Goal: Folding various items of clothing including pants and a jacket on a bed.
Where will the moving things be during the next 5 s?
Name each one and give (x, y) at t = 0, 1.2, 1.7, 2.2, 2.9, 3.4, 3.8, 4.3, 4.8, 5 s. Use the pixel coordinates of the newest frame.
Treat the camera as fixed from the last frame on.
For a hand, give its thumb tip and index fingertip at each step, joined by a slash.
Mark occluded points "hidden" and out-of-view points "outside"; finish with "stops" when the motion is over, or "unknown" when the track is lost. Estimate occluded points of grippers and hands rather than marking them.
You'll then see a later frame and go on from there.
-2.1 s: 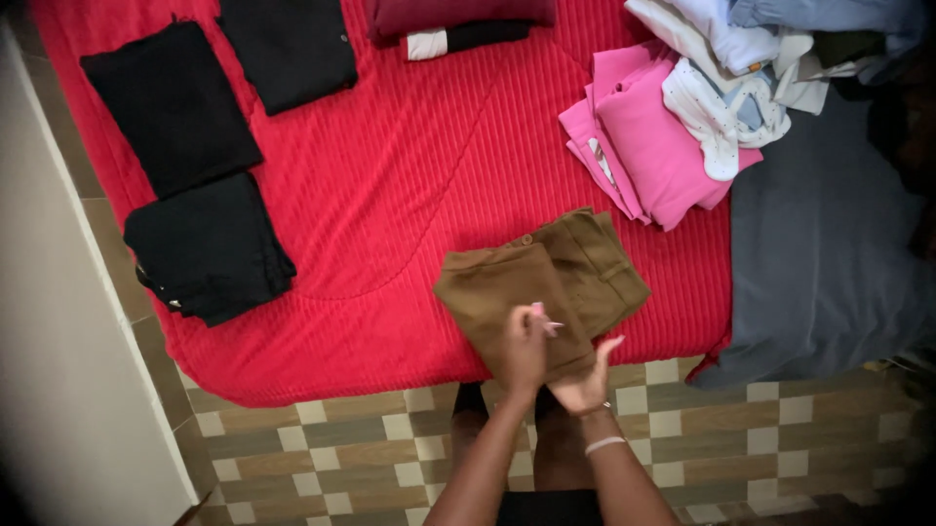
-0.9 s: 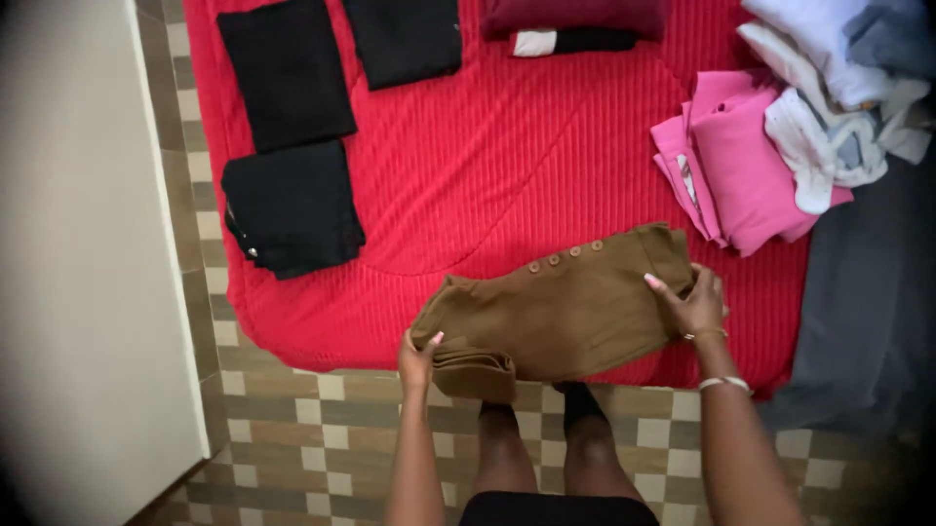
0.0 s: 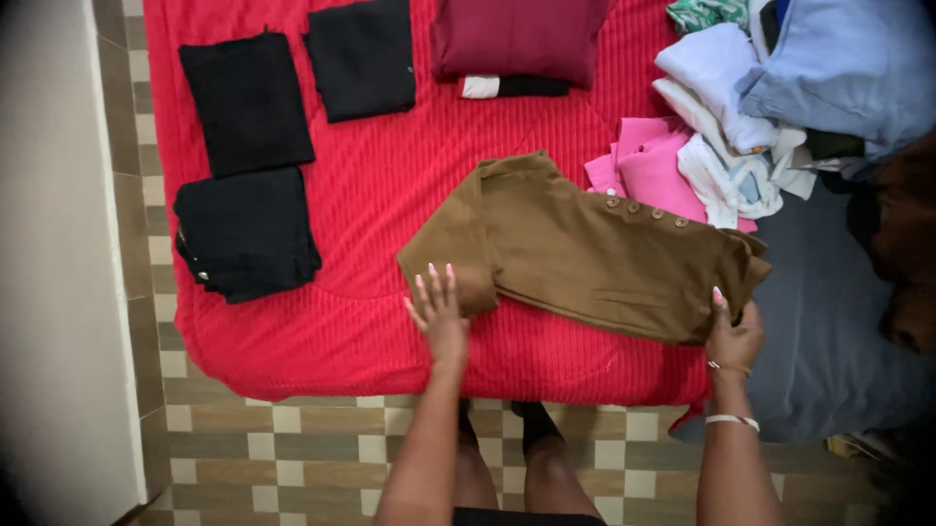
brown buttoned pants: (585, 251) (546, 267) (553, 262) (587, 267) (592, 269) (526, 290) (496, 313) (528, 305) (529, 299) (516, 299)
left hand: (466, 319)/(448, 269) (436, 318)/(451, 317) (379, 238)/(400, 212) (439, 258)/(453, 246) (423, 257)/(420, 255) (415, 304)/(413, 290) (404, 349)/(394, 336) (504, 327)/(470, 287) (480, 309)/(461, 297) (432, 302)/(404, 299)
right hand: (717, 289)/(733, 301) (441, 265)/(460, 269) (551, 271)/(555, 248) (671, 295)/(695, 286) (717, 301)/(745, 300) (459, 284)/(494, 255) (440, 295)/(445, 272) (510, 322)/(469, 336) (514, 308)/(525, 289) (482, 306)/(483, 287)

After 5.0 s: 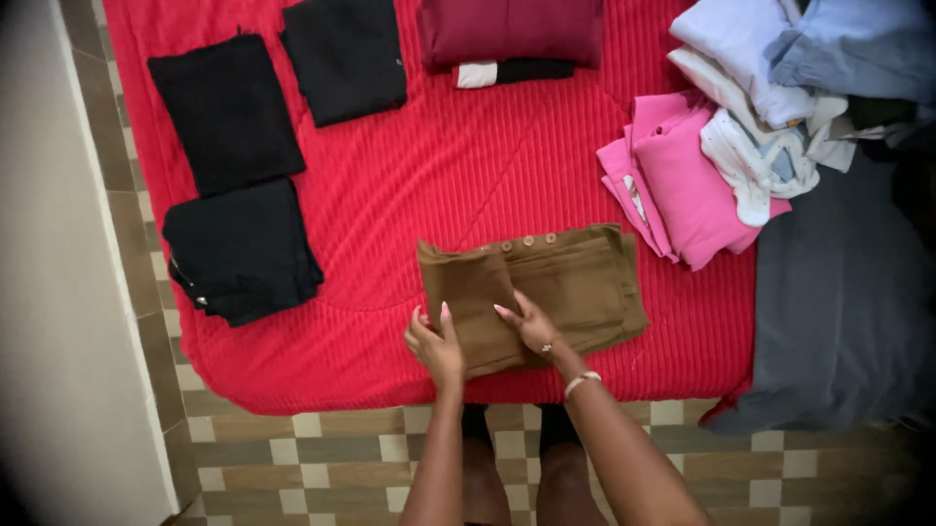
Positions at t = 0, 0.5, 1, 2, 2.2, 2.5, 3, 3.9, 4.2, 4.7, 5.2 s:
brown buttoned pants: (532, 300) (540, 297) (578, 294) (582, 288) (577, 296) (581, 292) (552, 366) (278, 325) (324, 355) (398, 357) (394, 391)
left hand: (444, 310)/(415, 308) (457, 300)/(449, 300) (555, 300)/(535, 294) (553, 274)/(526, 272) (554, 280)/(528, 276) (553, 287)/(528, 289) (532, 387)/(530, 371) (214, 347)/(223, 309) (309, 354)/(295, 322) (372, 359)/(377, 347) (364, 390)/(376, 374)
right hand: (497, 309)/(497, 287) (469, 318)/(490, 272) (553, 286)/(531, 267) (606, 281)/(625, 249) (549, 264)/(566, 215) (601, 274)/(644, 260) (578, 355)/(585, 355) (333, 244)/(314, 242) (357, 347)/(334, 347) (454, 314)/(465, 309) (420, 397)/(421, 382)

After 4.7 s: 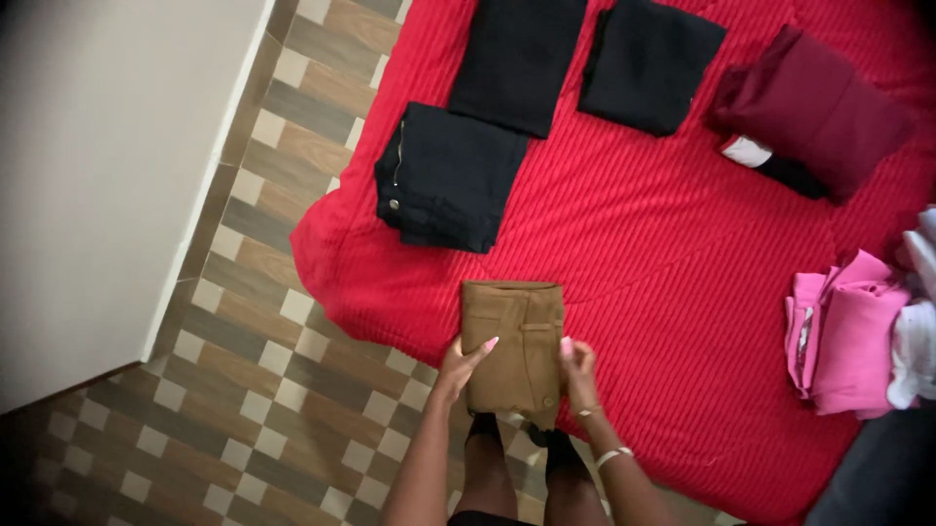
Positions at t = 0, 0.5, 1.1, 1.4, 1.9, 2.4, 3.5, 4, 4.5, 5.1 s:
brown buttoned pants: (512, 351) (506, 382) (465, 170) (455, 153) (463, 152) (469, 170) (509, 199) stops
white and light blue baby onesies: (914, 354) (914, 354) (914, 354) (914, 354) (914, 354) (914, 354) (914, 354) (920, 355) outside (836, 413)
left hand: (495, 340)/(487, 328) (477, 365)/(473, 351) (438, 182)/(410, 148) (431, 178)/(383, 152) (476, 175)/(462, 129) (476, 173)/(453, 128) (681, 428)/(698, 344) (665, 423)/(687, 340) (662, 420)/(689, 339) (669, 408)/(684, 344)
right hand: (574, 340)/(575, 338) (524, 400)/(516, 383) (491, 204)/(492, 179) (483, 183)/(497, 180) (477, 180)/(493, 137) (478, 244)/(511, 198) (871, 414)/(908, 408) (897, 359)/outside outside (860, 438)/(857, 422)

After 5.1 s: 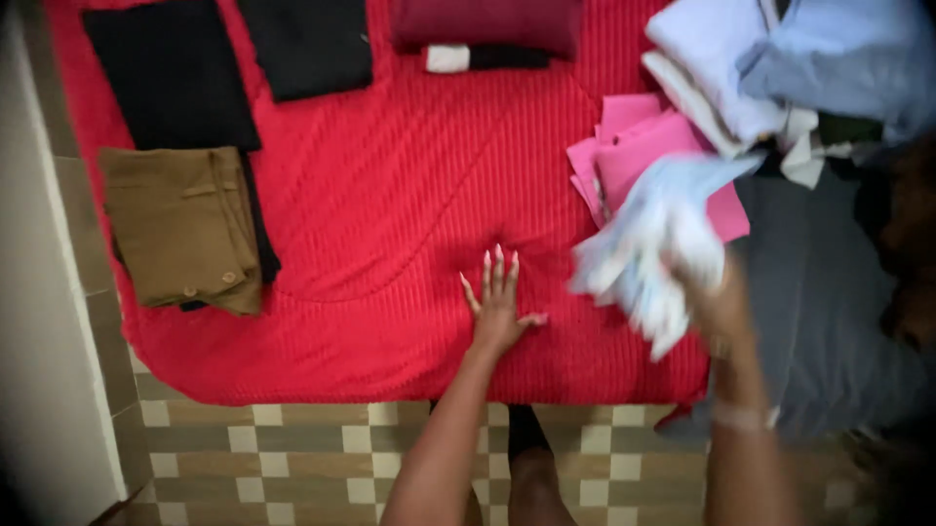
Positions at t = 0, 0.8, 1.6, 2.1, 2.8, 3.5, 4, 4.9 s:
white and light blue baby onesies: (658, 248) (480, 289) (472, 355) (575, 508) outside hidden hidden hidden
left hand: (537, 320)/(512, 258) (471, 314)/(471, 303) (440, 352)/(446, 338) (555, 421)/(550, 354) unknown
right hand: (671, 265)/(671, 249) (472, 336)/(511, 286) (598, 364)/(601, 305) (616, 428)/(677, 311) outside/(790, 250) unknown

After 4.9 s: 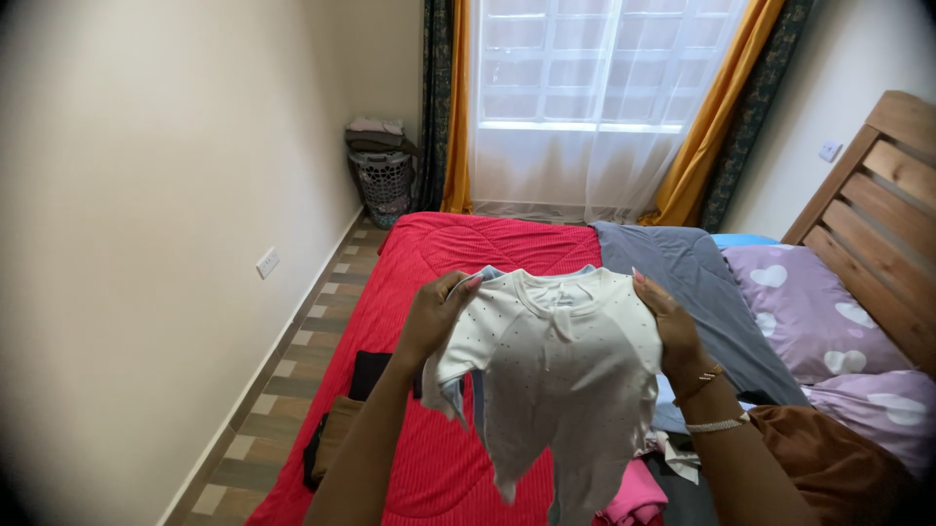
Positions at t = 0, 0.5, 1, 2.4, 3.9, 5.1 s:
white and light blue baby onesies: (553, 380) (537, 374) (537, 384) (549, 375) (621, 370) (572, 405)
left hand: (476, 282)/(475, 294) (456, 302)/(476, 285) (447, 296)/(467, 294) (455, 277)/(451, 282) (508, 377)/(519, 345) (592, 372)/(558, 303)
right hand: (640, 278)/(613, 278) (642, 293)/(631, 311) (642, 295)/(633, 313) (636, 301)/(629, 281) (672, 288)/(670, 295) (598, 342)/(585, 326)

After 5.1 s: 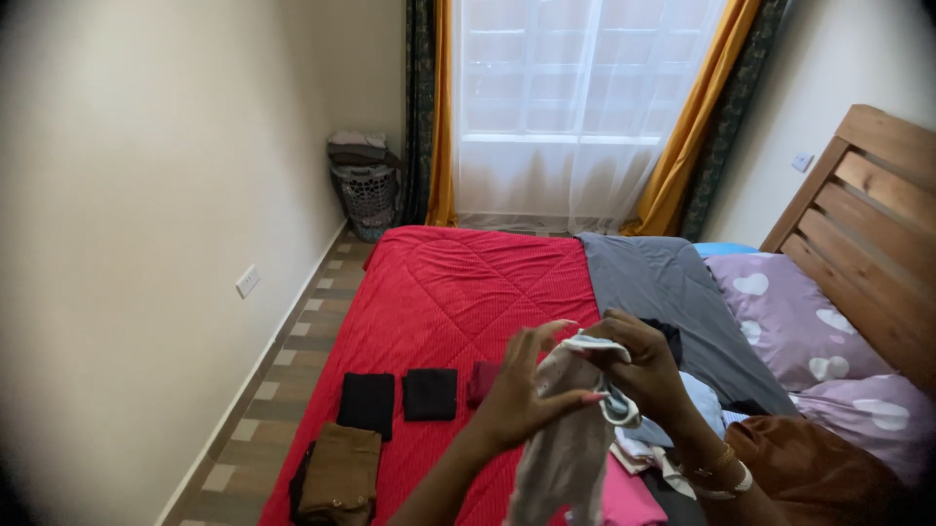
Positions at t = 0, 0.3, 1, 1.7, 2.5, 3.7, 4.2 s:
white and light blue baby onesies: (570, 431) (552, 453) (554, 444) (560, 462) (575, 492) (577, 434) (549, 437)
left hand: (592, 398)/(553, 321) (573, 397)/(563, 382) (489, 349)/(485, 353) (496, 373)/(490, 373) (515, 397)/(512, 409) (541, 337)/(522, 364) (578, 372)/(552, 367)
right hand: (596, 361)/(581, 344) (604, 365)/(595, 350) (625, 414)/(608, 419) (620, 404)/(611, 396) (650, 408)/(635, 407) (623, 346)/(613, 351) (592, 369)/(579, 348)

